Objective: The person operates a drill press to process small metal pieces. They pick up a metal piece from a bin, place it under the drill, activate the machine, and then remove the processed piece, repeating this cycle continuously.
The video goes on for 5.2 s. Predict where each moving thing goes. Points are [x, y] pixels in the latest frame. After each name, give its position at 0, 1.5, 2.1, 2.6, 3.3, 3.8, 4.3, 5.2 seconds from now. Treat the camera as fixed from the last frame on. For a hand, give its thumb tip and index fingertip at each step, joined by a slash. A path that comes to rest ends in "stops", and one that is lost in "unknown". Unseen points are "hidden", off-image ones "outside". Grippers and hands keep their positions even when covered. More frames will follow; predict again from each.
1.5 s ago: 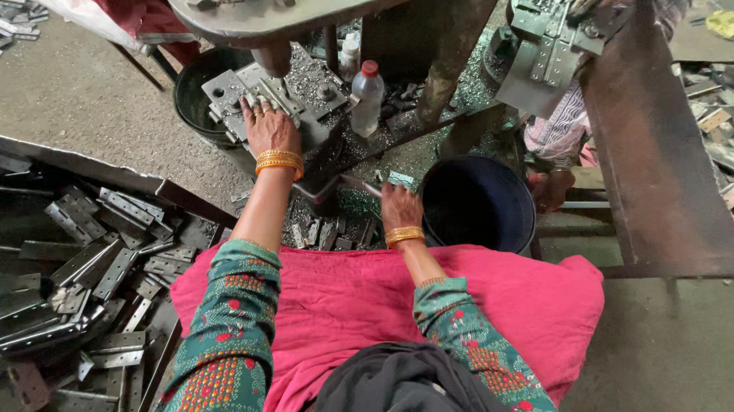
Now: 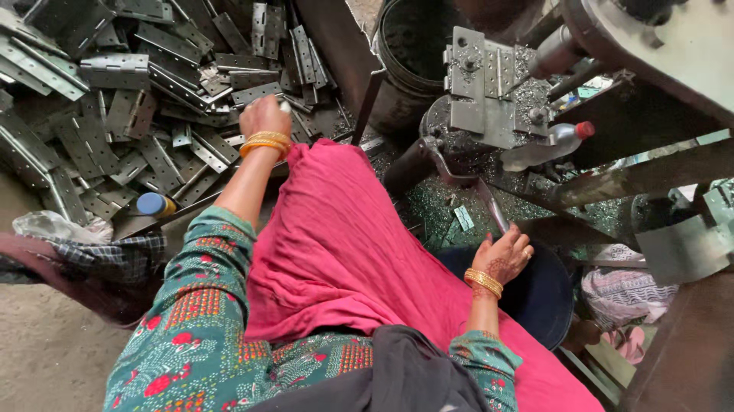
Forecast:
metal drill press lever handle: [491, 206] [498, 204] [499, 208] [504, 208] [504, 212] [504, 211] [566, 205] [566, 205]
steel hinge with holes: hidden hidden hidden hidden [265, 105] [268, 113] [397, 117] [477, 154]
left hand: [281, 108]/[277, 107] [273, 129]/[257, 108] [271, 132]/[256, 111] [274, 126]/[252, 108] [263, 128]/[255, 111] [267, 128]/[259, 109] [401, 142]/[394, 112] [473, 150]/[474, 142]
right hand: [489, 236]/[512, 225] [491, 238]/[518, 224] [491, 238]/[518, 226] [493, 237]/[521, 225] [491, 241]/[519, 229] [490, 242]/[519, 230] [487, 224]/[527, 209] [532, 218]/[553, 205]

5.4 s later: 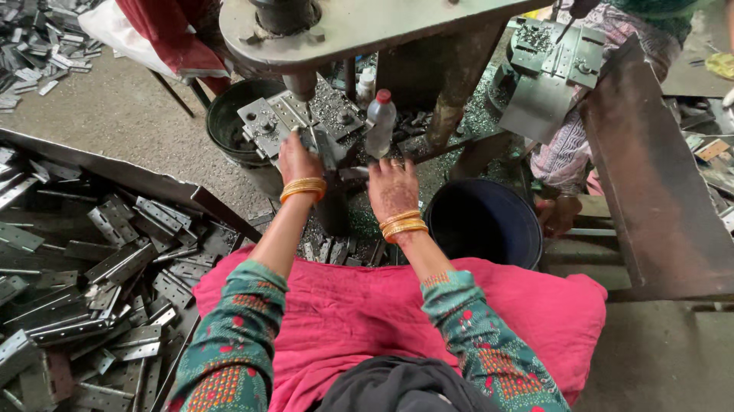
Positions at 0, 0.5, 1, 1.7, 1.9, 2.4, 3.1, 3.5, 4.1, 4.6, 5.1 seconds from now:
metal drill press lever handle: [365, 173] [367, 196] [374, 196] [380, 208] [378, 205] [378, 206] [371, 191] [369, 195] stops
steel hinge with holes: [315, 147] [304, 141] [301, 127] [292, 112] [294, 114] [290, 109] [307, 134] [310, 142] [306, 127] [304, 136] [308, 143]
left hand: [303, 153]/[297, 133] [314, 150]/[305, 146] [316, 147]/[307, 140] [304, 137]/[298, 131] [305, 141]/[300, 139] [300, 134]/[296, 126] [324, 142]/[314, 137] [327, 159]/[316, 160] [314, 150]/[310, 126] [317, 154]/[306, 149] [314, 151]/[303, 143]
right hand: [371, 176]/[374, 160] [395, 207]/[397, 203] [401, 211]/[403, 207] [399, 216]/[400, 207] [403, 210]/[404, 205] [401, 215]/[403, 209] [390, 205]/[395, 189] [388, 212]/[393, 195] [384, 216]/[394, 196] [384, 218]/[395, 199] [394, 217]/[397, 205]

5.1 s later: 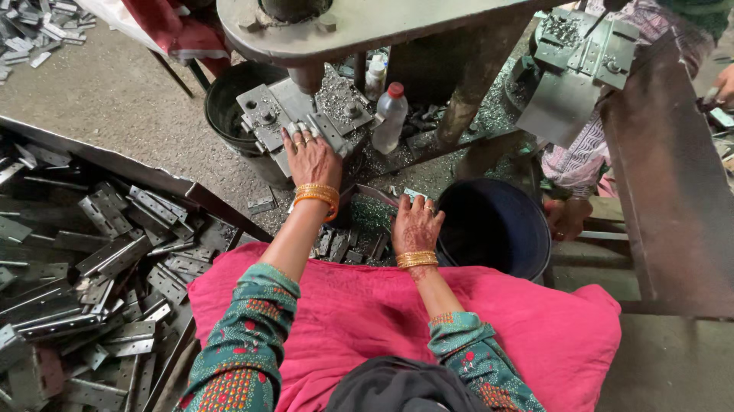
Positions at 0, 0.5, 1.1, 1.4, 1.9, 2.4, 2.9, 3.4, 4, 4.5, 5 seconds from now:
steel hinge with holes: [315, 130] [312, 126] [307, 117] [299, 105] [291, 83] [292, 99] stops
steel hinge with holes: hidden hidden hidden hidden hidden hidden hidden [168, 263] [174, 267] [180, 272] [240, 223]
left hand: [322, 140]/[311, 131] [319, 143]/[311, 139] [312, 131]/[303, 122] [313, 139]/[306, 129] [309, 118]/[301, 107] [207, 211]/[209, 208] [176, 272]/[170, 273] [159, 271]/[149, 271] [192, 277]/[172, 277] [191, 284]/[175, 284] [229, 223]/[219, 213]
right hand: [403, 214]/[406, 200] [404, 218]/[409, 207] [395, 224]/[405, 207] [394, 228]/[409, 207] [394, 227]/[406, 203] [391, 220]/[399, 191] [393, 215]/[401, 186] [395, 216]/[410, 183] [397, 199]/[410, 187] [387, 204]/[402, 200] [383, 203]/[395, 191]

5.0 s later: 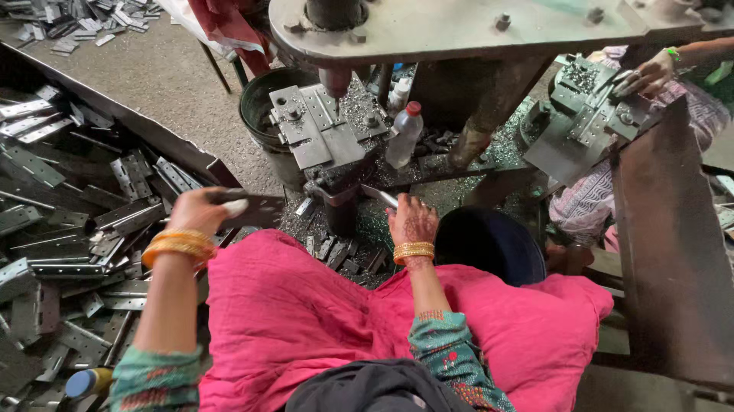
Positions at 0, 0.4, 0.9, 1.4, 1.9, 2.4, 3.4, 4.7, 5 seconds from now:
metal drill press lever handle: [382, 197] [379, 195] [383, 217] [382, 217] [382, 216] [385, 210] [380, 199] [380, 199] [382, 216]
steel hinge with holes: [252, 208] [336, 142] [332, 130] [326, 119] [321, 111] [323, 97] [331, 141] [336, 133] [333, 128]
left hand: [242, 206]/[235, 195] [352, 156]/[347, 150] [338, 144]/[333, 132] [333, 134]/[326, 125] [325, 128]/[324, 124] [329, 117]/[327, 110] [330, 158]/[322, 148] [340, 152]/[333, 144] [333, 151]/[332, 147]
right hand: [389, 212]/[403, 202] [399, 207]/[401, 198] [404, 234]/[404, 222] [403, 229]/[404, 215] [400, 228]/[403, 219] [404, 223]/[409, 216] [402, 212]/[403, 204] [405, 217]/[407, 215] [405, 230]/[407, 223]

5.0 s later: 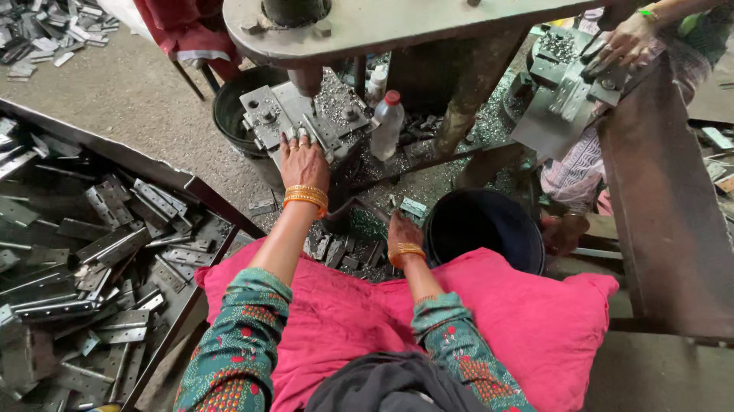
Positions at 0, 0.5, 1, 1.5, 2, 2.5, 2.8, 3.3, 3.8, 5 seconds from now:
metal drill press lever handle: [374, 213] [375, 203] [374, 202] [375, 203] [375, 200] [374, 198] [378, 206] [370, 214] [345, 207] [346, 192]
steel hinge with holes: [312, 130] [307, 117] [306, 115] [307, 120] [313, 124] [304, 111] [302, 113] [297, 99] [305, 96] [305, 96]
left hand: [315, 153]/[314, 149] [314, 151]/[308, 136] [320, 153]/[312, 135] [317, 152]/[308, 138] [320, 148]/[317, 130] [311, 140]/[307, 133] [313, 139]/[310, 128] [307, 128]/[305, 120] [202, 233]/[204, 235] [189, 259]/[189, 254]
right hand: [398, 224]/[400, 217] [394, 213]/[396, 210] [396, 214]/[397, 211] [393, 213]/[398, 208] [396, 207]/[401, 199] [397, 215]/[397, 211] [400, 215]/[402, 210] [394, 227]/[398, 219] [387, 210]/[394, 195] [384, 212]/[391, 186]

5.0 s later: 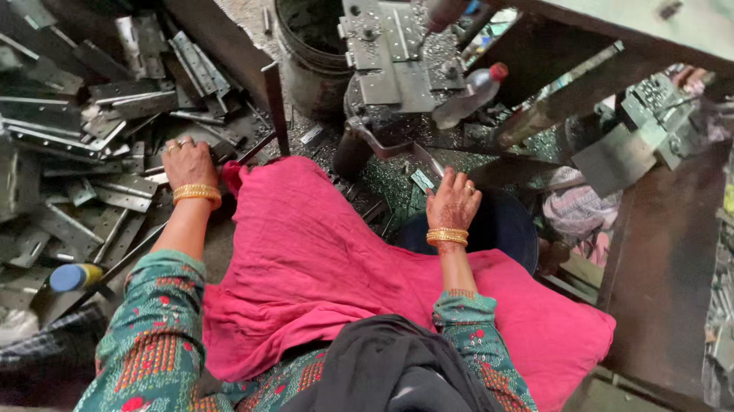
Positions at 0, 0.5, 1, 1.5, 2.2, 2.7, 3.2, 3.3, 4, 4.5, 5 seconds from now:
metal drill press lever handle: [429, 161] [465, 169] [552, 181] [552, 181] [510, 157] [463, 176] [456, 176] [452, 173] [457, 176] [444, 188] [455, 183]
steel hinge with holes: [206, 142] [200, 159] [351, 149] [410, 156] [415, 88] [410, 78] [413, 82] [413, 79] [409, 56] [412, 60] [406, 56]
left hand: [204, 158]/[204, 153] [214, 160]/[209, 157] [352, 154]/[350, 126] [408, 154]/[408, 143] [406, 111]/[400, 96] [413, 103]/[402, 90] [408, 109]/[401, 96] [413, 109]/[404, 89] [407, 87]/[402, 75] [407, 99]/[409, 81] [406, 78]/[406, 65]
right hand: [430, 191]/[450, 169] [433, 189]/[454, 167] [415, 183]/[438, 156] [414, 177]/[418, 159] [463, 153]/[469, 144] [458, 197]/[463, 186] [445, 191]/[450, 188] [446, 191]/[449, 189] [446, 189]/[449, 185] [440, 199]/[444, 188] [447, 195]/[452, 183]

